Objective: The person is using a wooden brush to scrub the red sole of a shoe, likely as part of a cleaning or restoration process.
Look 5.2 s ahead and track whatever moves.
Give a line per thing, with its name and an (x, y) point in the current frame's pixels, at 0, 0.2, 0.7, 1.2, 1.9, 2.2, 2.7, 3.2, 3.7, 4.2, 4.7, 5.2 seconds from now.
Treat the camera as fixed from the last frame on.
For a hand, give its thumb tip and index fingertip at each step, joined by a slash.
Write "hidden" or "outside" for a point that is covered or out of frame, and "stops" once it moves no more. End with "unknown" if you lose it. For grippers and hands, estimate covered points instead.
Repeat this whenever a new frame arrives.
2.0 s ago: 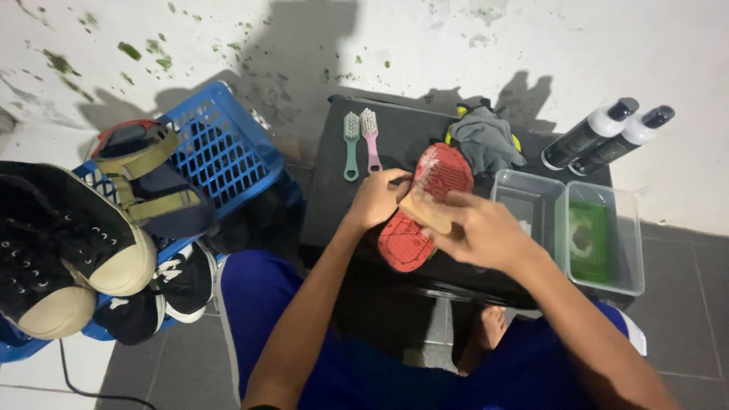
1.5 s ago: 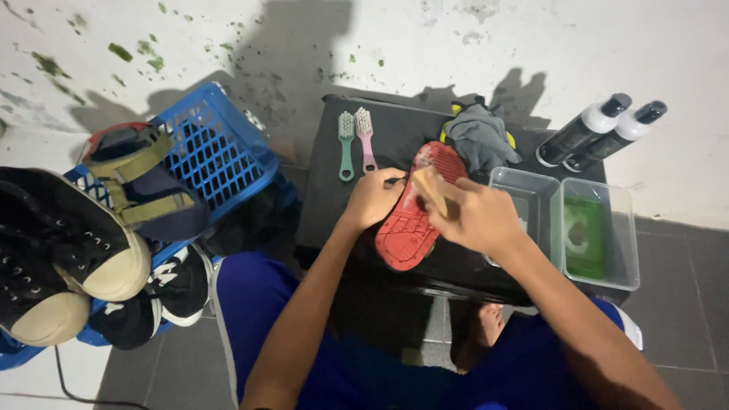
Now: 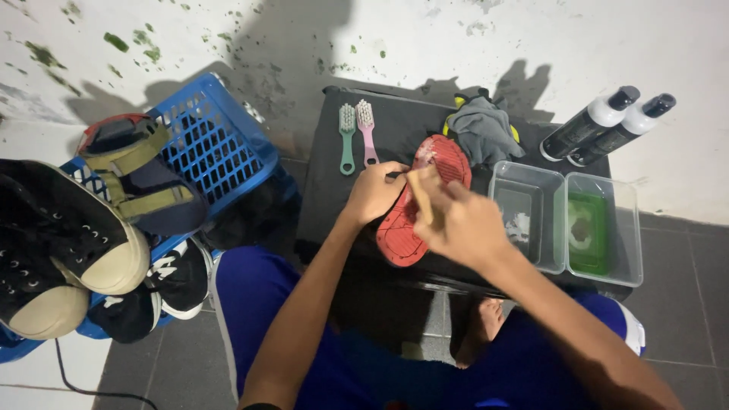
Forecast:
wooden scrub brush: (424, 196) (428, 185) (443, 173) (445, 165) (441, 165) (428, 176) (448, 165) (449, 173) (439, 190) (439, 195) (449, 184) (428, 216)
right hand: (415, 218)/(426, 200) (427, 205)/(434, 181) (439, 194)/(444, 164) (440, 189)/(446, 155) (438, 181)/(438, 154) (425, 195)/(427, 170) (442, 186)/(447, 154) (443, 194)/(450, 172) (432, 219)/(441, 204) (438, 229)/(441, 206) (449, 215)/(455, 194) (436, 249)/(424, 225)

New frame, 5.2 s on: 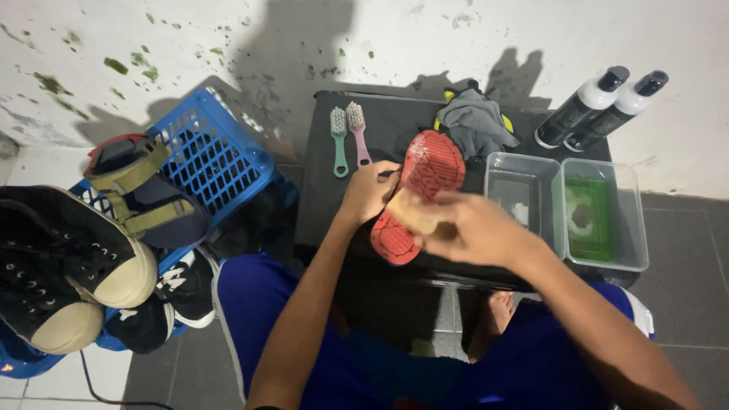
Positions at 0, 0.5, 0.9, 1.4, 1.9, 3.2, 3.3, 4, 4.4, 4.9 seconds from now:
wooden scrub brush: (415, 214) (408, 221) (413, 217) (415, 215) (397, 234) (425, 196) (428, 191) (428, 186) (429, 182) (428, 174)
right hand: (424, 246)/(411, 223) (415, 254)/(415, 235) (420, 245)/(427, 223) (420, 240)/(432, 225) (404, 261)/(408, 241) (422, 220)/(436, 204) (426, 215)/(438, 197) (426, 211)/(431, 171) (423, 204)/(434, 166) (425, 198)/(434, 160)

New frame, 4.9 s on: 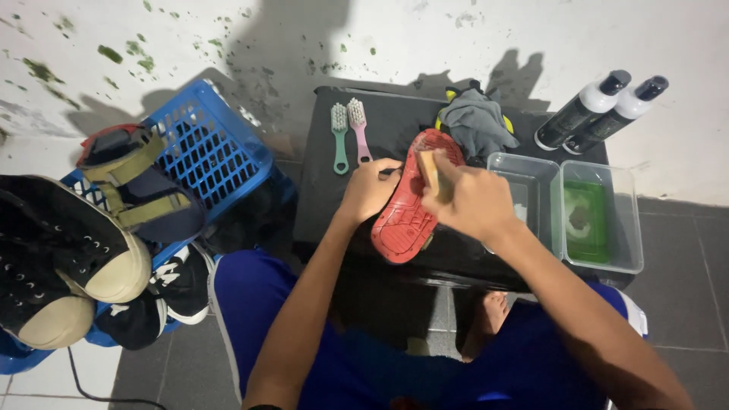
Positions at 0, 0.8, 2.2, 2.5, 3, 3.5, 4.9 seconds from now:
wooden scrub brush: (431, 173) (442, 165) (429, 190) (420, 203) (424, 201) (413, 223) (402, 231)
right hand: (428, 197)/(437, 159) (439, 184)/(448, 146) (422, 214)/(426, 177) (421, 232)/(420, 196) (424, 236)/(430, 204) (421, 268)/(414, 226) (408, 261)/(399, 224)

